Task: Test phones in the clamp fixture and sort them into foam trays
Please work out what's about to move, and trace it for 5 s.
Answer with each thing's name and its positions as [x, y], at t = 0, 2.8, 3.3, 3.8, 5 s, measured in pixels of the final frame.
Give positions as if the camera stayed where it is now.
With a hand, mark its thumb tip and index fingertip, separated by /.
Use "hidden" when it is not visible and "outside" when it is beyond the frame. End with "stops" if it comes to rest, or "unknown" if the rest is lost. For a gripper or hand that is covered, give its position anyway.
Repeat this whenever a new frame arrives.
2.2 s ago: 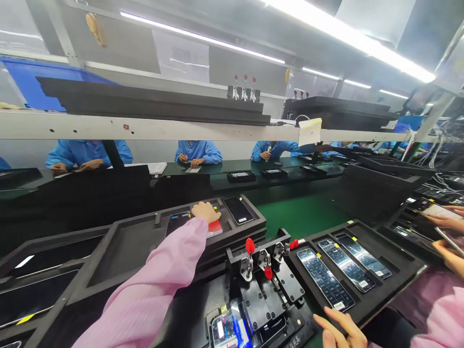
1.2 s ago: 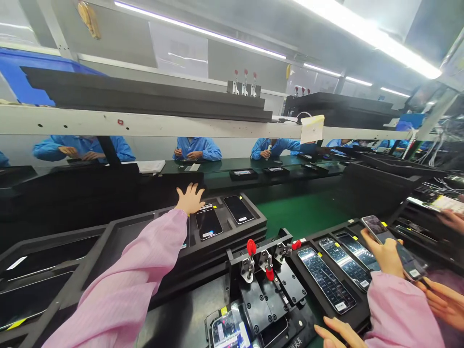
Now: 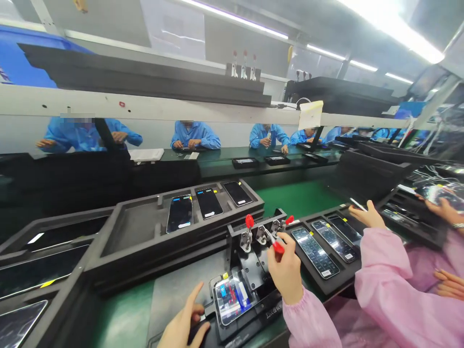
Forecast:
red-handled toggle clamp: [278, 247] [272, 222] stops
red-handled toggle clamp: [289, 220] [289, 220] [289, 220] [284, 236] [289, 219]
left hand: [202, 319]/[200, 284] [226, 189]/[237, 190] [217, 181]/[225, 176] unknown

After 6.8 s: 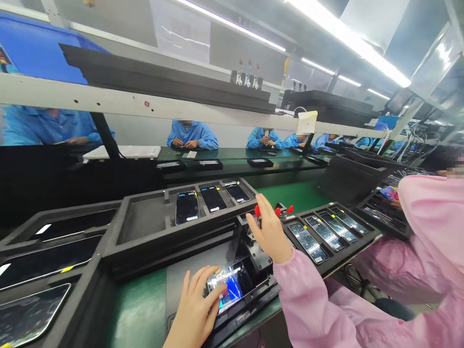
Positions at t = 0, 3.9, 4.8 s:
smartphone with yellow sticker: [231, 286] [237, 279] [238, 282]
red-handled toggle clamp: [257, 212] [255, 238] [256, 240]
left hand: [212, 293]/[227, 285] [199, 318]/[204, 292] [204, 311]/[210, 291]
right hand: [253, 217]/[253, 202] [257, 242]/[260, 246] [254, 242]/[265, 252]

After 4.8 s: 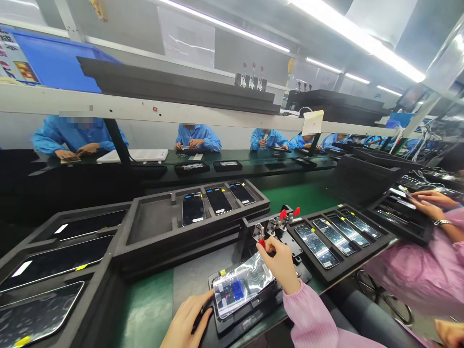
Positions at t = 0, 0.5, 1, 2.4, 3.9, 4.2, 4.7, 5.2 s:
smartphone with yellow sticker: [244, 285] [244, 286] [240, 288] [251, 280] stops
black sliding phone holder: [247, 300] [247, 301] [245, 302] [256, 293] stops
red-handled toggle clamp: [262, 243] [262, 243] [262, 213] stops
red-handled toggle clamp: [283, 215] [283, 215] [283, 215] [276, 237] stops
left hand: [210, 313]/[216, 293] [209, 313]/[214, 294] [213, 311]/[219, 290] [227, 294]/[242, 271] [229, 295]/[235, 276] stops
right hand: [260, 244]/[271, 254] [260, 245]/[270, 255] [290, 224]/[294, 238] [281, 248]/[279, 245] [276, 240]/[281, 237] [275, 239]/[280, 237] [271, 236]/[279, 240] [272, 235]/[278, 237]

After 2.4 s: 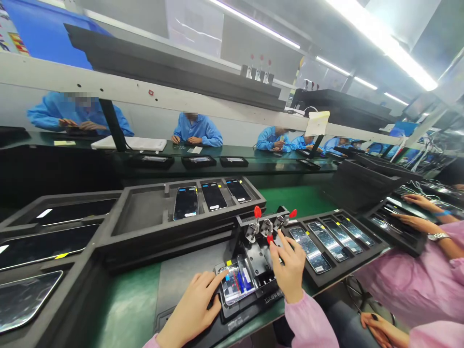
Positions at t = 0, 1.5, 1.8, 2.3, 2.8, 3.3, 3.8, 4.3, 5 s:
smartphone with yellow sticker: [241, 281] [241, 280] [241, 281] [239, 280] [239, 280] [244, 279] [256, 275] stops
black sliding phone holder: [244, 295] [244, 293] [244, 293] [242, 292] [242, 293] [248, 292] [259, 286] stops
red-handled toggle clamp: [270, 239] [269, 238] [269, 238] [269, 238] [269, 238] [279, 216] stops
red-handled toggle clamp: [293, 215] [293, 215] [293, 215] [293, 215] [293, 215] [293, 215] [282, 233] stops
left hand: [215, 294]/[232, 271] [217, 295]/[224, 276] [216, 295]/[224, 276] [216, 295]/[225, 275] [216, 296]/[225, 276] [224, 293]/[233, 279] [233, 285]/[246, 265] [233, 285]/[243, 261] [231, 287]/[239, 261]
right hand: [275, 250]/[272, 248] [269, 242]/[275, 239] [269, 241]/[274, 239] [265, 237]/[273, 241] [266, 236]/[272, 238] [290, 215]/[296, 202] [284, 250]/[282, 235] [284, 244]/[286, 235] [281, 241]/[285, 239]

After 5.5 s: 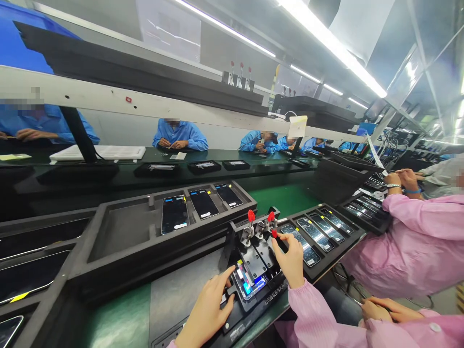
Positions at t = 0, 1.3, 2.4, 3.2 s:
smartphone with yellow sticker: [252, 278] [173, 338] [174, 340] [166, 344]
black sliding phone holder: [255, 290] outside outside outside
red-handled toggle clamp: [275, 234] [286, 220] stops
left hand: [229, 296]/[235, 268] outside/[103, 344] outside/[107, 341] outside/[106, 343]
right hand: [274, 240]/[280, 238] [200, 320]/[201, 314] [209, 300]/[199, 295] outside/[151, 310]

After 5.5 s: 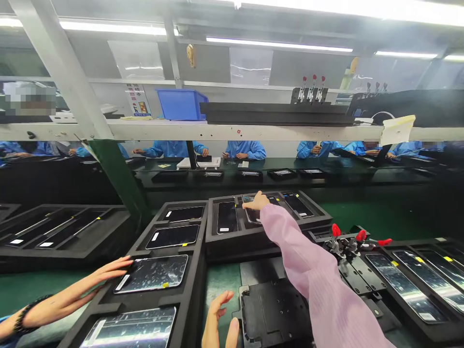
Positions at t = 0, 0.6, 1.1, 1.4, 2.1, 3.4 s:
smartphone with yellow sticker: [252, 209] [269, 311] [277, 310] [306, 299] [314, 299] [311, 299]
black sliding phone holder: [274, 313] [274, 313] [274, 313] [323, 318] [328, 317] [317, 314]
left hand: [232, 316]/[225, 296] [237, 300]/[237, 286] [255, 290]/[257, 277] [288, 294]/[286, 276] [303, 301]/[308, 309] [284, 281]/[285, 264]
right hand: [243, 207]/[257, 192] [287, 341]/[258, 275] [288, 332]/[268, 271] [342, 259]/[340, 250] [357, 263]/[351, 259] [364, 296]/[351, 285]

